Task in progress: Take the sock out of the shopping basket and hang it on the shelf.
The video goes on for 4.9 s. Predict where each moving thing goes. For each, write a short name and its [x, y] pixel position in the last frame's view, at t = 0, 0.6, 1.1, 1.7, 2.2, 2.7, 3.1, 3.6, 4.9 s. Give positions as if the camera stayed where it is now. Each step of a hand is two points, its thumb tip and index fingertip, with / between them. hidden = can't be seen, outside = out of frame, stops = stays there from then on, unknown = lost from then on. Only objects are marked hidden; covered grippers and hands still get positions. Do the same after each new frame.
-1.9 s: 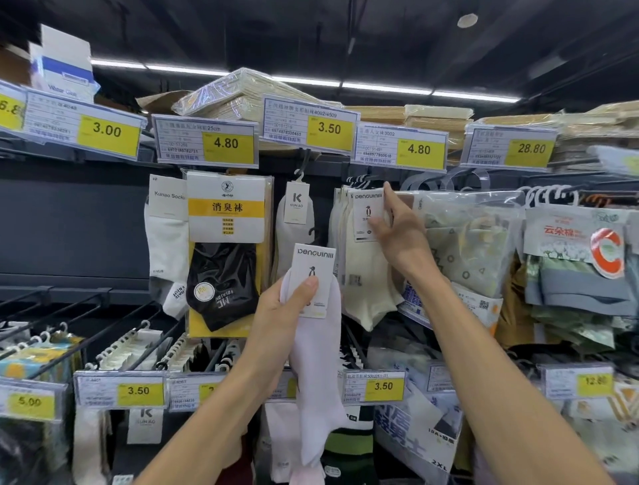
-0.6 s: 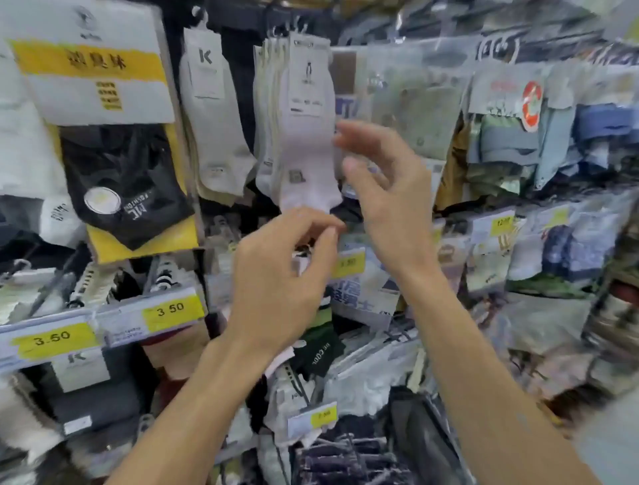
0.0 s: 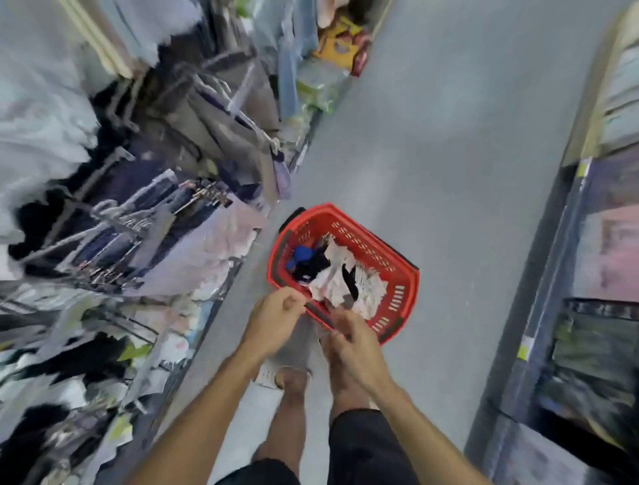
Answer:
bunch of Kunao socks with black pair marked 3.8: hidden [348, 274] [350, 305] [336, 270] [305, 242] hidden hidden hidden hidden
beige Kunao socks marked 3.5: hidden hidden [340, 297] [331, 288] [267, 219] hidden hidden hidden hidden
white Kunao socks marked 3.5: hidden [334, 272] [336, 277] [320, 254] [255, 191] hidden hidden hidden hidden
left hand: [297, 309]/[307, 311] [325, 272]/[321, 262] [336, 270]/[330, 261] [333, 258]/[329, 259] [308, 225]/[298, 207] unknown
right hand: [336, 336]/[327, 317] [346, 276]/[351, 271] [347, 276]/[354, 268] [332, 268]/[338, 253] [299, 230]/[304, 180] unknown

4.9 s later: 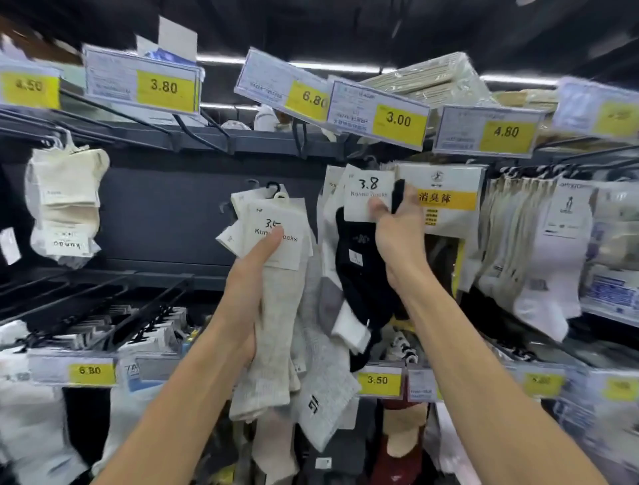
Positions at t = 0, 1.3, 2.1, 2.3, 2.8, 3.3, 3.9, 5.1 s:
bunch of Kunao socks with black pair marked 3.8: [364, 265] [325, 192] [325, 192] [325, 192] [325, 192] hidden hidden hidden
beige Kunao socks marked 3.5: [274, 315] [283, 302] [345, 274] [348, 255] [344, 244] [320, 183] stops
white Kunao socks marked 3.5: [248, 215] [270, 203] [284, 291] [289, 295] [287, 298] [334, 281] [342, 290] [332, 234]
black Kunao socks: [232, 240] [248, 231] [246, 238] [249, 235] [252, 241] [286, 278] [303, 294] hidden
left hand: [284, 228]/[307, 237] [275, 221]/[314, 225] [282, 227]/[299, 221] [288, 228]/[303, 223] [289, 236]/[304, 229] [283, 226]/[307, 230] [324, 223]/[330, 248] [330, 314]/[308, 349]
right hand: [374, 195]/[393, 179] [314, 229]/[320, 208] [374, 195]/[370, 169] [376, 176]/[378, 149] [354, 184]/[361, 160] [362, 206]/[369, 170] [359, 212]/[369, 185] [359, 181]/[372, 171]

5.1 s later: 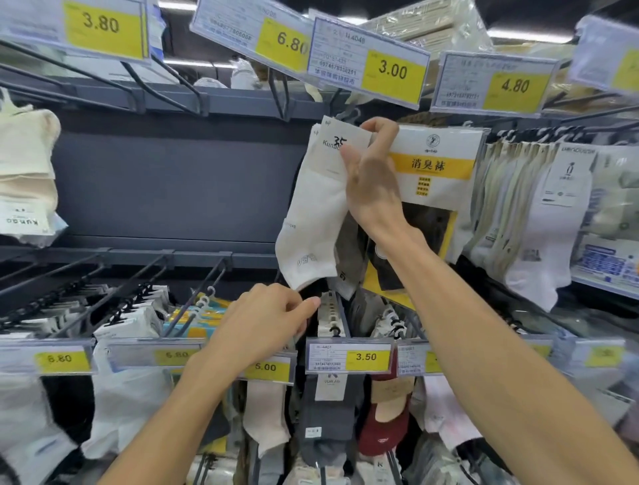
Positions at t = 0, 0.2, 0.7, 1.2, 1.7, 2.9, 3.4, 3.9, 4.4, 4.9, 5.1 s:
left hand: [317, 291]/[295, 327] [318, 294]/[292, 327] [351, 288]/[340, 307] outside outside outside outside outside outside outside outside
right hand: [347, 146]/[362, 134] [343, 148]/[354, 134] [371, 242]/[376, 204] outside outside outside outside outside outside outside outside

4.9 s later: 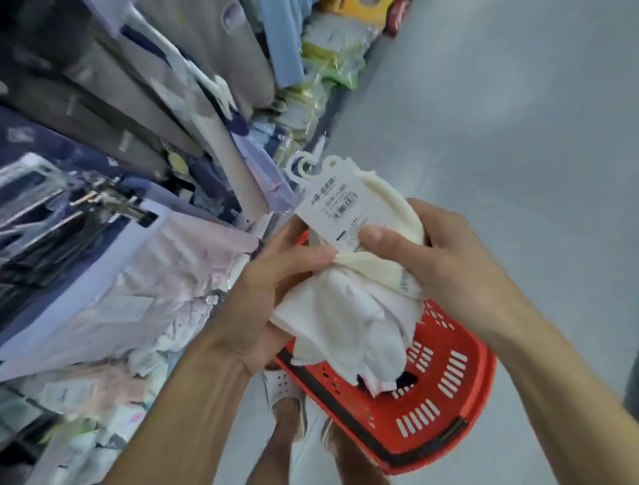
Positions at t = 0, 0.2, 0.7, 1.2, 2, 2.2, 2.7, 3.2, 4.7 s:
second bunch of white socks with pink sticker: [339, 325] [238, 359] hidden hidden hidden hidden hidden hidden hidden

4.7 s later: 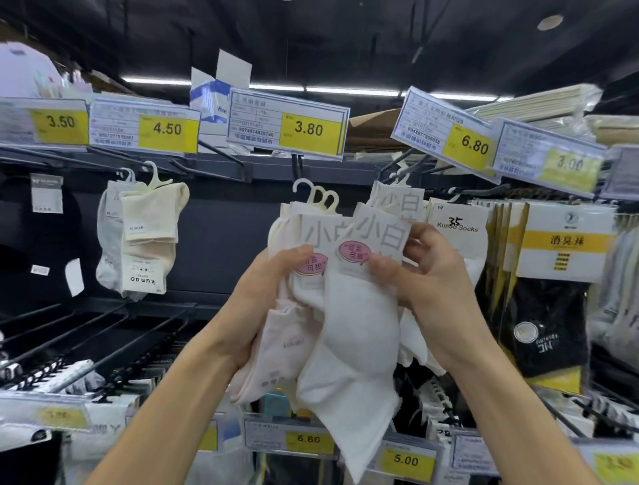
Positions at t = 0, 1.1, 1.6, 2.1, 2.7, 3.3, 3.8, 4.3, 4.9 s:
second bunch of white socks with pink sticker: [354, 330] [409, 270] [390, 251] stops
pink and cream cuffed socks: [280, 330] [309, 318] [290, 320] [249, 320] [78, 261] [99, 238] [88, 234] stops
left hand: [312, 249]/[339, 247] [331, 258]/[337, 256] [314, 269]/[311, 252] [202, 242]/[227, 239] [6, 242]/[41, 247] [40, 313]/[65, 303] [46, 330]/[70, 332] unknown
right hand: [370, 261]/[384, 226] [414, 204]/[410, 186] [381, 240]/[399, 200] [266, 245]/[259, 216] [89, 197]/[92, 178] [94, 183]/[104, 157] [50, 304]/[57, 292] unknown

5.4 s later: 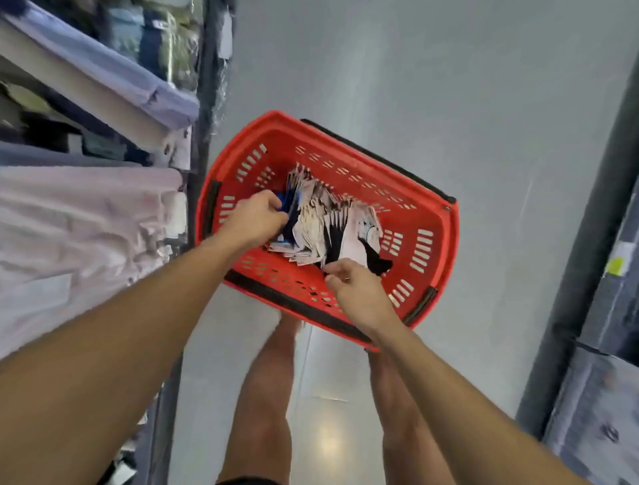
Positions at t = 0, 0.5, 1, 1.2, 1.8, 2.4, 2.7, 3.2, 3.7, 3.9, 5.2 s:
navy and blue socks bunched with grey pair: [293, 210] [292, 206] [149, 228] hidden hidden hidden hidden hidden hidden hidden hidden
bunch of black and blue Classics Design socks: [283, 200] [263, 207] [212, 266] hidden hidden hidden hidden hidden hidden hidden hidden
left hand: [285, 215]/[280, 208] [304, 189]/[290, 183] [131, 201]/[85, 148] unknown
right hand: [329, 278]/[322, 271] [335, 238]/[330, 227] [141, 265]/[82, 115] unknown

